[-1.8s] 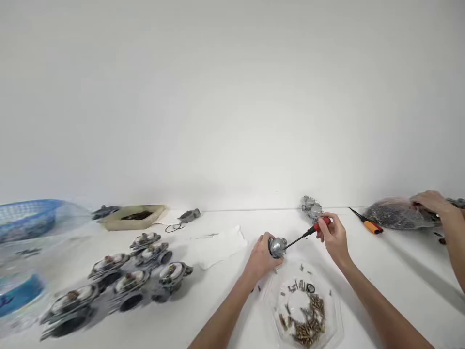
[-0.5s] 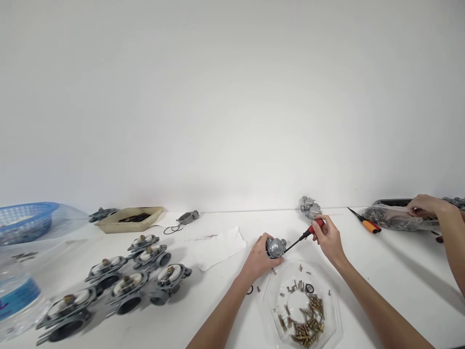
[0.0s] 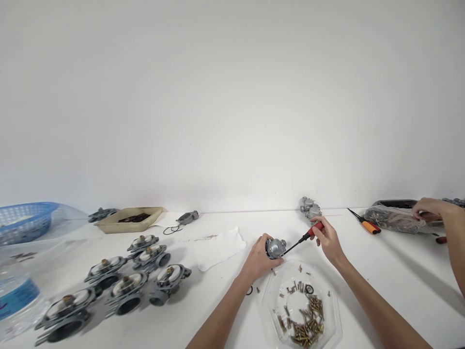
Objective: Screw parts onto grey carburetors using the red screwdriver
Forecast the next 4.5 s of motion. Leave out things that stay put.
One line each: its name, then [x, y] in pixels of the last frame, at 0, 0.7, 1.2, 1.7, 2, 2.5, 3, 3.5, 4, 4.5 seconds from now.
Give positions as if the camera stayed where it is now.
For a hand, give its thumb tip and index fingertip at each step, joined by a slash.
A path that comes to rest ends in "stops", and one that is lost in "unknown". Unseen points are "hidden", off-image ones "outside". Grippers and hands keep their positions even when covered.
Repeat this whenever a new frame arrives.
right hand: [312, 224]/[311, 222] [315, 223]/[311, 227] [312, 225]/[312, 230] [312, 226]/[313, 233] [312, 227]/[311, 229] [311, 225]/[313, 234] [311, 231]/[310, 227] [311, 228]/[314, 234] [309, 226]/[313, 231] [318, 219]/[322, 224]

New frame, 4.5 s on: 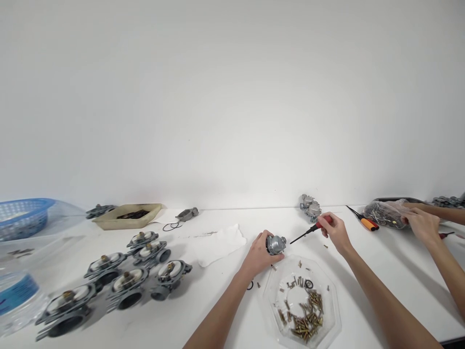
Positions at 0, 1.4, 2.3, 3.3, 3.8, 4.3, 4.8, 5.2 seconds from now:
red screwdriver: [311, 230] [306, 259] [304, 235] stops
right hand: [318, 216]/[321, 221] [305, 233]/[309, 239] [311, 218]/[314, 227] [312, 222]/[315, 227] [312, 224]/[314, 227] [310, 225]/[314, 228] [310, 225]/[315, 230] [309, 228]/[310, 227]

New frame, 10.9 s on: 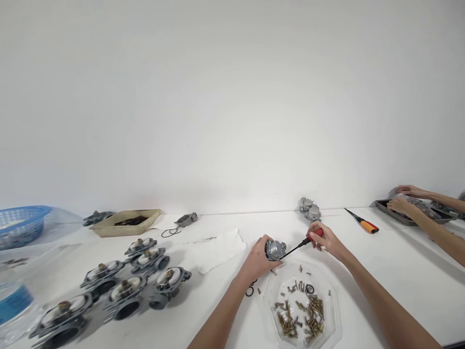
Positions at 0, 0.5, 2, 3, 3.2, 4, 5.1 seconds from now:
grey carburetor: [275, 250] [276, 250] [273, 248] [267, 245] [260, 241] [263, 239] [265, 241]
red screwdriver: [304, 242] [305, 240] [302, 239] [304, 238] [309, 233] [307, 233] [308, 237]
left hand: [280, 261]/[273, 245] [280, 261]/[274, 245] [278, 259]/[271, 244] [275, 251]/[267, 241] [269, 241]/[260, 231] [271, 245]/[263, 232] [276, 248]/[265, 232]
right hand: [310, 233]/[311, 234] [306, 229]/[312, 232] [306, 232]/[311, 231] [309, 226]/[315, 223] [315, 218]/[318, 221] [314, 219]/[318, 223] [312, 221]/[317, 225]

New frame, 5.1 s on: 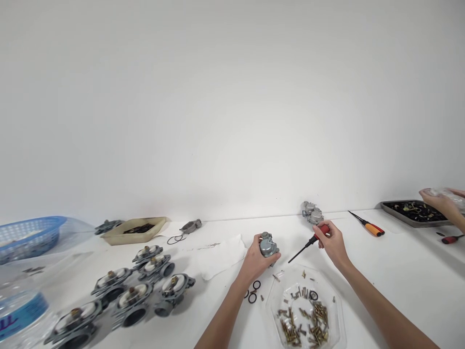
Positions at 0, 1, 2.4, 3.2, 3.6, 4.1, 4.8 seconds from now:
grey carburetor: [268, 246] [271, 248] [272, 251] [273, 251] [273, 252] [274, 252] [275, 255]
left hand: [279, 253]/[268, 237] [273, 262]/[266, 238] [277, 257]/[276, 244] [277, 257]/[276, 244] [277, 258]/[275, 243] [278, 258]/[277, 243] [278, 261]/[280, 246]
right hand: [314, 225]/[319, 228] [316, 222]/[320, 225] [315, 229]/[319, 222] [311, 232]/[314, 225] [311, 232]/[313, 225] [312, 227]/[312, 229] [315, 227]/[314, 237]

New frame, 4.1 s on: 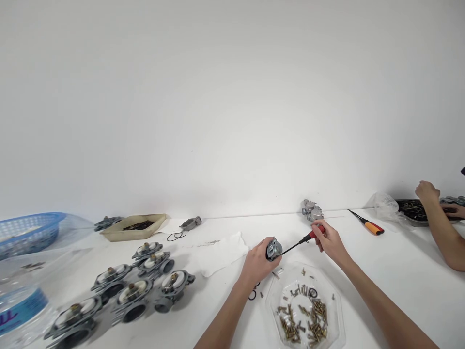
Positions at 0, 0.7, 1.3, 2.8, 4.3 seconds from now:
right hand: [312, 226]/[312, 228] [315, 226]/[314, 236] [314, 227]/[313, 236] [317, 228]/[311, 232] [313, 232]/[312, 237]

